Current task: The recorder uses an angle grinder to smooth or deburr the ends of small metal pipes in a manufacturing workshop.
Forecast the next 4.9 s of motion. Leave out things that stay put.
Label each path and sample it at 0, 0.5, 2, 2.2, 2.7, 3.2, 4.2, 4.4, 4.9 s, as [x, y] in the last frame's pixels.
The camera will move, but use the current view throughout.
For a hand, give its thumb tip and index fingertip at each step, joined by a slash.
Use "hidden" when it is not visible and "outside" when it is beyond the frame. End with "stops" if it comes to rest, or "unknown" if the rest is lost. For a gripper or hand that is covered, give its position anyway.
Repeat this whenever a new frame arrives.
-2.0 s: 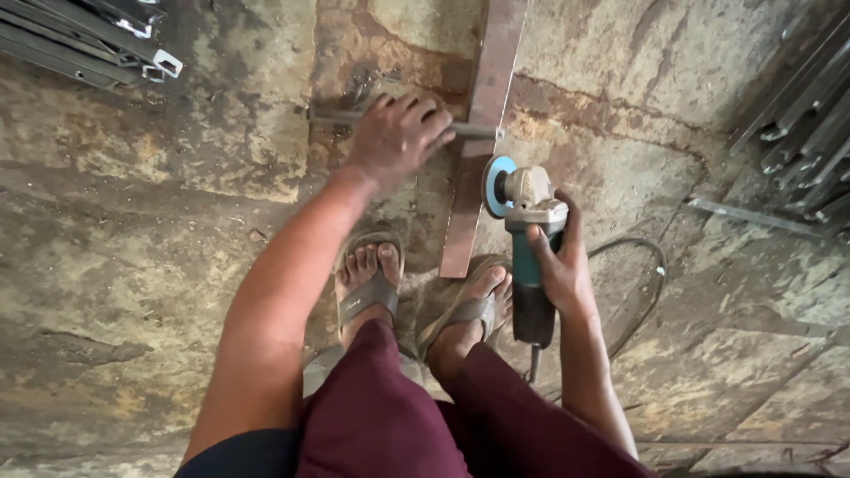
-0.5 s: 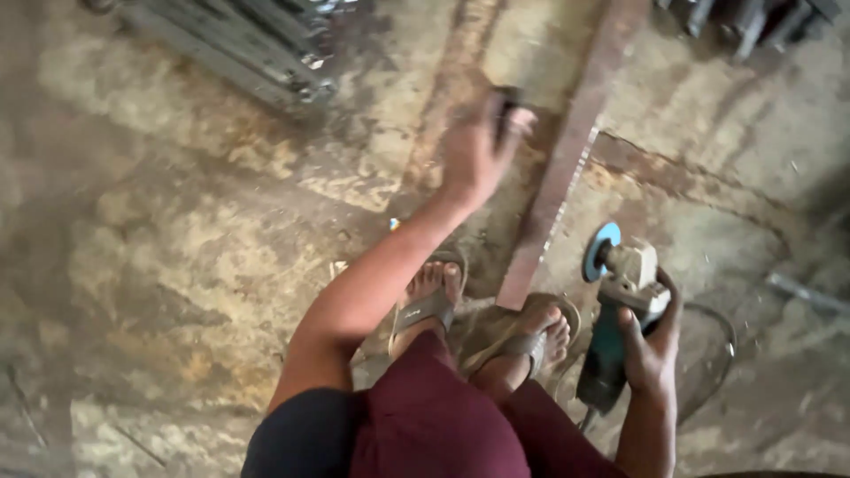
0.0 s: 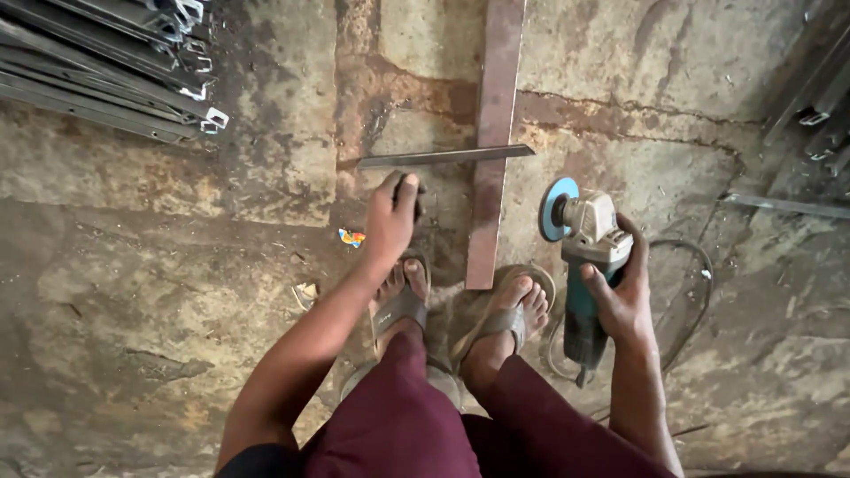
teal angle grinder with blue disc: [590, 270] [595, 222] [592, 237] [617, 255] [544, 246] [597, 237] [575, 232] [575, 252] [567, 229]
short square metal pipe: [445, 157] [444, 160] [400, 166] [429, 157] [433, 157] [440, 157] [441, 152] [441, 156] [439, 160]
left hand: [415, 175]/[418, 180] [460, 159]/[457, 149] [427, 164]/[425, 151] [439, 169]/[426, 159] [438, 157]/[432, 143] [446, 162]/[446, 145] [456, 161]/[452, 136] [460, 160]/[452, 143] [443, 165]/[455, 143]
right hand: [583, 267]/[622, 217] [569, 219]/[627, 154] [571, 234]/[639, 175] [594, 255]/[650, 213] [539, 243]/[601, 212] [582, 220]/[634, 173] [550, 226]/[618, 176] [557, 242]/[612, 202] [544, 225]/[609, 178]

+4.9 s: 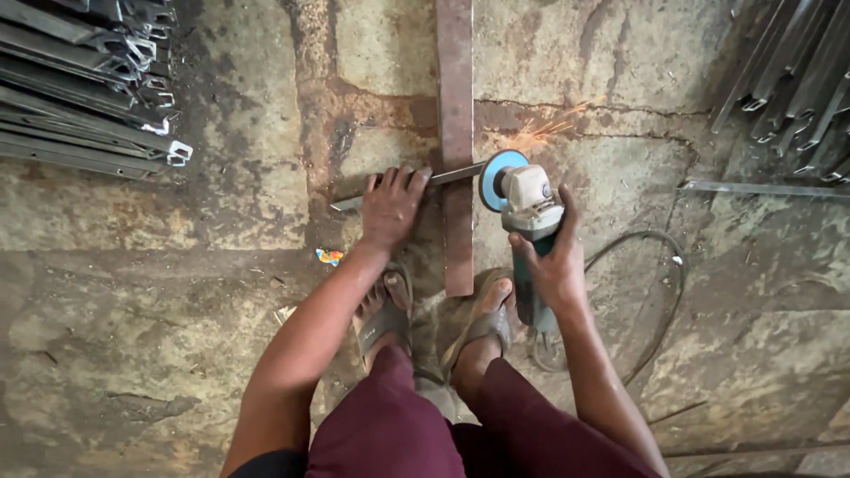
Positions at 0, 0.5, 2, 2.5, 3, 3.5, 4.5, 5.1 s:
teal angle grinder with blue disc: [534, 239] [544, 254] [548, 244] [545, 275] [552, 242] [557, 240] [554, 242] [560, 271]
left hand: [416, 191]/[424, 170] [428, 190]/[424, 169] [414, 189]/[423, 169] [433, 194]/[423, 167] [430, 193]/[426, 175] [432, 191]/[428, 175] [428, 182]/[420, 177] [420, 183]/[418, 169]
right hand: [513, 237]/[566, 188] [526, 252]/[571, 204] [552, 225]/[565, 189] [541, 267]/[563, 222] [543, 224]/[566, 182] [543, 221]/[577, 177] [536, 226]/[577, 176] [541, 264]/[593, 223]

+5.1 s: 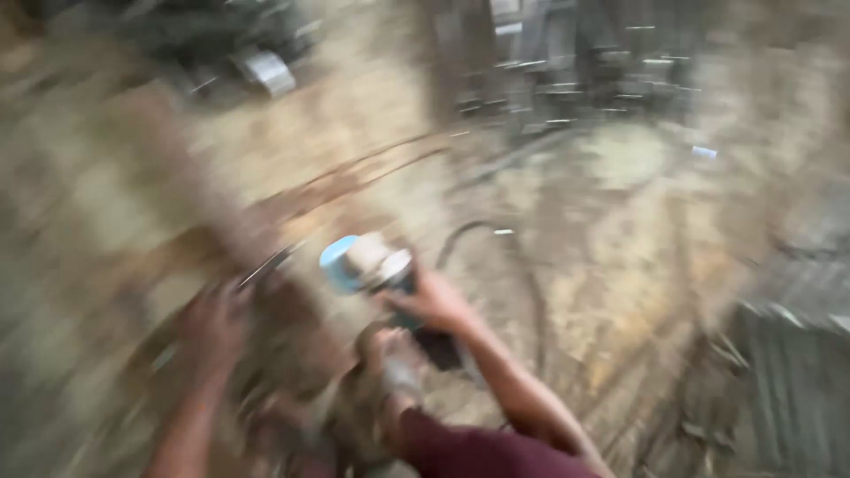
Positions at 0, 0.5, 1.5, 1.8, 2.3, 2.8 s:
teal angle grinder with blue disc: [402, 292] [396, 279] [369, 261] [394, 270] [413, 273] [410, 257]
short square metal pipe: [228, 299] [227, 294] [226, 285] [223, 283] [196, 220] [207, 211]
right hand: [380, 298]/[405, 239] [374, 298]/[394, 230] [344, 279]/[358, 202] [371, 274]/[390, 213] [396, 268]/[410, 219] [392, 253]/[405, 202]

